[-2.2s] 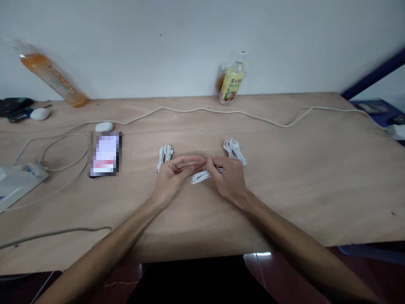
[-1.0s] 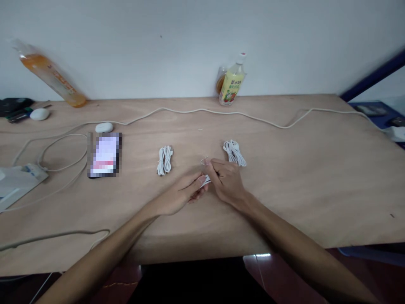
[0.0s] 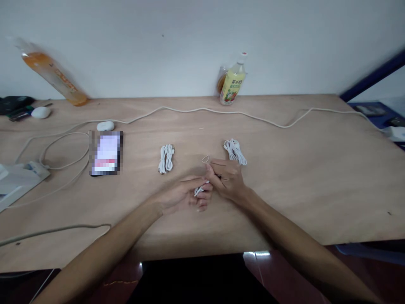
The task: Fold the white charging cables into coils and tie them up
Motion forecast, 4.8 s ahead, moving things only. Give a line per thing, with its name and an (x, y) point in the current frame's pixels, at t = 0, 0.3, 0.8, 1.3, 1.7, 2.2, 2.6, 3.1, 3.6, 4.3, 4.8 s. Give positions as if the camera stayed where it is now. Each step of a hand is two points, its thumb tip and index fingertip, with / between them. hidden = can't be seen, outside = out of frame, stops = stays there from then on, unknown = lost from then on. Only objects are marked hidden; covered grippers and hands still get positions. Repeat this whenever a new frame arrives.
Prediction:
coiled white charging cable: (202, 187) (202, 185) (200, 163) (196, 160) (192, 158) (186, 156) (187, 156) (186, 153) stops
white twist tie: (205, 160) (205, 159) (217, 151) (208, 158) (203, 162) (199, 161) (192, 167) (194, 165) (191, 166) (198, 160) (198, 159)
left hand: (215, 178)/(203, 190) (213, 178)/(202, 190) (200, 163)/(194, 176) (195, 161)/(190, 171) (196, 154)/(190, 173) (188, 152)/(192, 171) (187, 155)/(187, 167) (183, 154)/(186, 165) (188, 148)/(184, 168) stops
right hand: (205, 164)/(217, 183) (204, 163)/(215, 181) (217, 151)/(212, 151) (207, 159)/(206, 163) (203, 162)/(203, 164) (200, 158)/(200, 161) (193, 171)/(194, 172) (195, 169)/(195, 168) (192, 164)/(194, 171) (194, 163)/(198, 169) (200, 158)/(203, 163)

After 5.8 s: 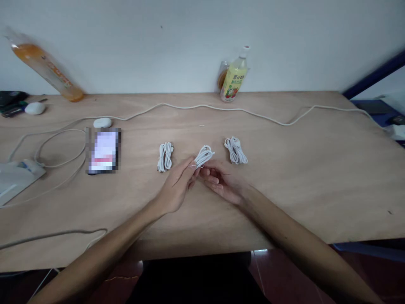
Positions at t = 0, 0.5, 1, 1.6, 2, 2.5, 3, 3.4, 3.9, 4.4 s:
coiled white charging cable: (201, 158) (199, 157) (198, 156) (203, 158) (201, 159) (198, 158) (194, 163) (191, 168) (196, 162) (203, 159)
left hand: (200, 161)/(196, 178) (197, 160)/(196, 175) (196, 161)/(197, 173) (190, 167)/(195, 168) (195, 166)/(200, 166) (197, 163)/(200, 166) (205, 162)/(200, 174) (203, 158)/(199, 172) (207, 161)/(200, 164) (205, 170)/(204, 159)
right hand: (200, 162)/(204, 169) (198, 164)/(199, 164) (196, 167)/(197, 162) (194, 163)/(196, 176) (193, 163)/(197, 171) (193, 163)/(197, 172) (195, 170)/(196, 181) (196, 170)/(194, 177) (199, 159)/(203, 173) (201, 159)/(208, 168)

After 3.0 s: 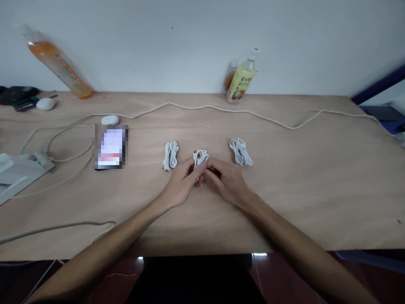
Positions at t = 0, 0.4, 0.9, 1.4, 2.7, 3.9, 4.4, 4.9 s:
coiled white charging cable: (199, 163) (197, 168) (202, 162) (210, 159) (207, 161) (204, 163) (213, 168) (209, 170)
white twist tie: hidden hidden (205, 162) hidden hidden (208, 162) (210, 165) (213, 169)
left hand: (211, 162)/(205, 173) (209, 158)/(204, 171) (214, 161)/(206, 164) (211, 170)/(210, 159) (213, 168)/(208, 161) (210, 158)/(210, 163) (207, 168)/(212, 163) (206, 178)/(208, 178)
right hand: (201, 170)/(201, 180) (201, 170)/(199, 177) (206, 159)/(209, 173) (207, 159)/(214, 168) (209, 159)/(215, 171) (210, 164)/(208, 172) (209, 157)/(216, 171) (215, 162)/(217, 175)

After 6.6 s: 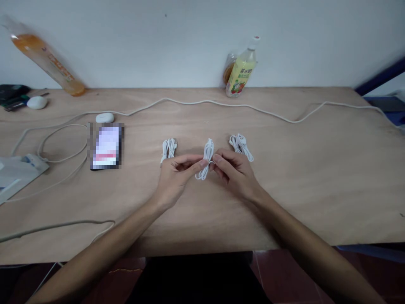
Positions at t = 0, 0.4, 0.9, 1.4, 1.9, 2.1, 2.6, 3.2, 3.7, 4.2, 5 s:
left hand: (213, 162)/(210, 158) (210, 159)/(211, 159) (212, 160)/(212, 160) (211, 158)/(210, 164) (212, 164)/(211, 158) (214, 168)/(210, 157) (209, 165)/(207, 158) (208, 165)/(206, 158) (208, 164)/(204, 155) (204, 157)/(199, 142) (202, 150)/(201, 148)
right hand: (211, 154)/(214, 173) (208, 155)/(211, 166) (206, 155)/(213, 166) (213, 147)/(214, 154) (210, 149)/(213, 159) (212, 149)/(216, 159) (210, 151)/(215, 159) (209, 152)/(216, 159) (213, 150)/(219, 156) (210, 150)/(215, 162) (204, 159)/(206, 169)

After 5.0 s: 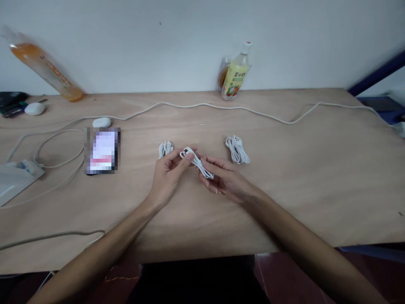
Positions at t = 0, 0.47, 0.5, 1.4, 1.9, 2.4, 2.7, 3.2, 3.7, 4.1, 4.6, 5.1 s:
coiled white charging cable: (197, 163) (194, 165) (194, 166) (197, 156) (197, 155) (195, 161) (195, 162) (209, 159) (220, 146) (222, 146) stops
white twist tie: (198, 164) (195, 166) (195, 167) (199, 157) (199, 156) (197, 162) (196, 163) (210, 163) hidden hidden hidden hidden
left hand: (197, 153)/(197, 151) (191, 149)/(194, 145) (190, 148)/(194, 145) (204, 160)/(202, 162) (199, 157)/(199, 154) (197, 155)/(191, 146) (198, 155)/(192, 150) (202, 160)/(200, 148) (203, 165)/(202, 154) (203, 166)/(202, 156) (204, 168)/(203, 157) (204, 168)/(205, 158)
right hand: (199, 161)/(202, 172) (192, 169)/(192, 181) (192, 170)/(193, 182) (200, 159)/(198, 171) (194, 166)/(199, 172) (195, 164)/(192, 167) (193, 166)/(196, 170) (207, 164)/(213, 170) (225, 149)/(222, 149) (224, 150)/(224, 150) (227, 148)/(229, 148) (228, 151)/(229, 152)

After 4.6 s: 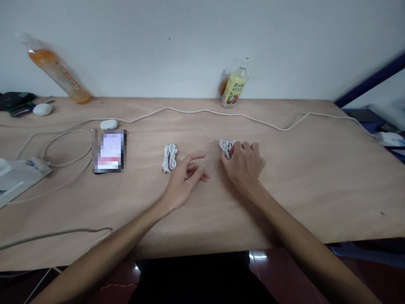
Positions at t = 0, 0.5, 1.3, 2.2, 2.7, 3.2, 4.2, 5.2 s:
coiled white charging cable: (166, 158) (166, 158) (167, 157) (205, 166) (200, 158) (203, 162) (203, 162) (206, 165)
left hand: (208, 168)/(207, 158) (208, 168)/(208, 159) (167, 156)/(164, 160) (210, 170)/(205, 160) (206, 161)/(203, 162) (209, 164)/(209, 162) (210, 165)/(205, 168) (207, 171)/(205, 166)
right hand: (227, 151)/(229, 151) (228, 154)/(230, 154) (197, 162)/(198, 167) (214, 157)/(210, 165) (206, 163)/(208, 167) (207, 166)/(206, 163) (209, 164)/(213, 169) (209, 167)/(210, 170)

